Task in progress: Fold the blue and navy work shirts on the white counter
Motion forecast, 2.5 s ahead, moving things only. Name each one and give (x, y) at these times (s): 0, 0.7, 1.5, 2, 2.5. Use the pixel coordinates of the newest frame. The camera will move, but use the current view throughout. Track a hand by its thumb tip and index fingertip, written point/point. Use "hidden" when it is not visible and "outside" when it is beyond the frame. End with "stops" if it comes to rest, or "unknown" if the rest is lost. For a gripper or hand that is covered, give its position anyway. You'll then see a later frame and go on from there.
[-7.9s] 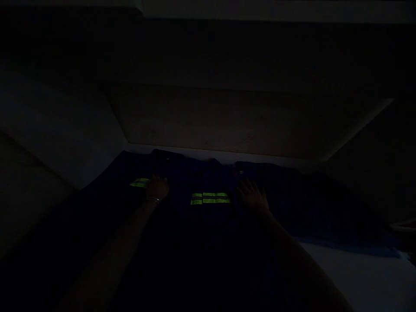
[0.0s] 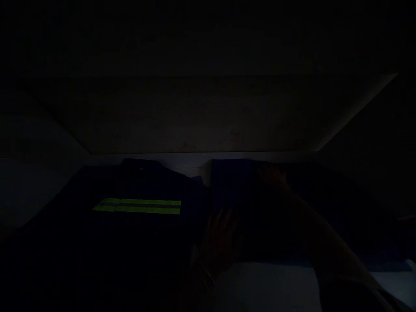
navy work shirt with wide reflective stripe: (120, 243) (120, 243) (106, 277) (102, 278) (97, 279)
left hand: (242, 238)/(241, 218) (225, 294)/(222, 257) outside outside outside
right hand: (259, 169)/(261, 169) (287, 244)/(284, 226) (195, 240)/(194, 226) (189, 233)/(186, 227) (175, 251)/(172, 229)

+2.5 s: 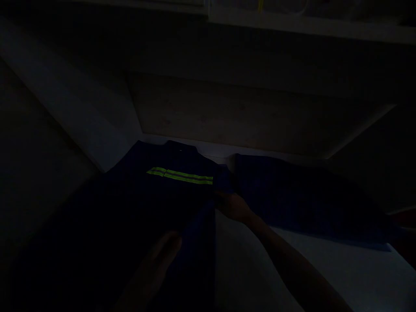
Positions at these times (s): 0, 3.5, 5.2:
navy work shirt with wide reflective stripe: (150, 221) (217, 226) hidden
left hand: (176, 245)/(177, 236) (185, 182)/(184, 177) unknown

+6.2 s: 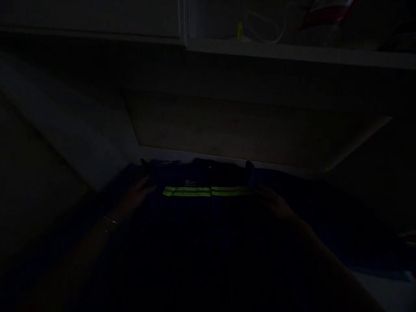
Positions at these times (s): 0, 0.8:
navy work shirt with wide reflective stripe: (208, 238) (214, 232)
left hand: (161, 186)/(159, 176) (189, 194)/(186, 185)
right hand: (259, 199)/(253, 192) (242, 194)/(239, 187)

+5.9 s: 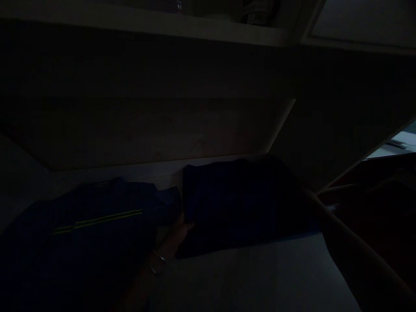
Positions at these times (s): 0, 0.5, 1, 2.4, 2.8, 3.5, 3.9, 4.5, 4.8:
navy work shirt with wide reflective stripe: (247, 204) (236, 210) stops
blue work shirt with thin yellow stripes: (84, 251) (84, 251) (84, 251) hidden outside (158, 295) (134, 305) (153, 273) (147, 271)
left hand: (194, 222)/(193, 211) (202, 267)/(206, 242) outside unknown

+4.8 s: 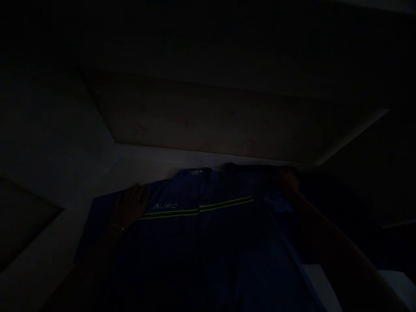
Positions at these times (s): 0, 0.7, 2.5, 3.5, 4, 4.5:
blue work shirt with thin yellow stripes: (202, 251) (194, 253) (195, 269) (201, 263) (195, 270) (193, 271)
left hand: (143, 201)/(148, 194) (131, 201)/(138, 193) unknown
right hand: (275, 174)/(275, 172) (219, 187)/(219, 178) (210, 219)/(208, 205) unknown

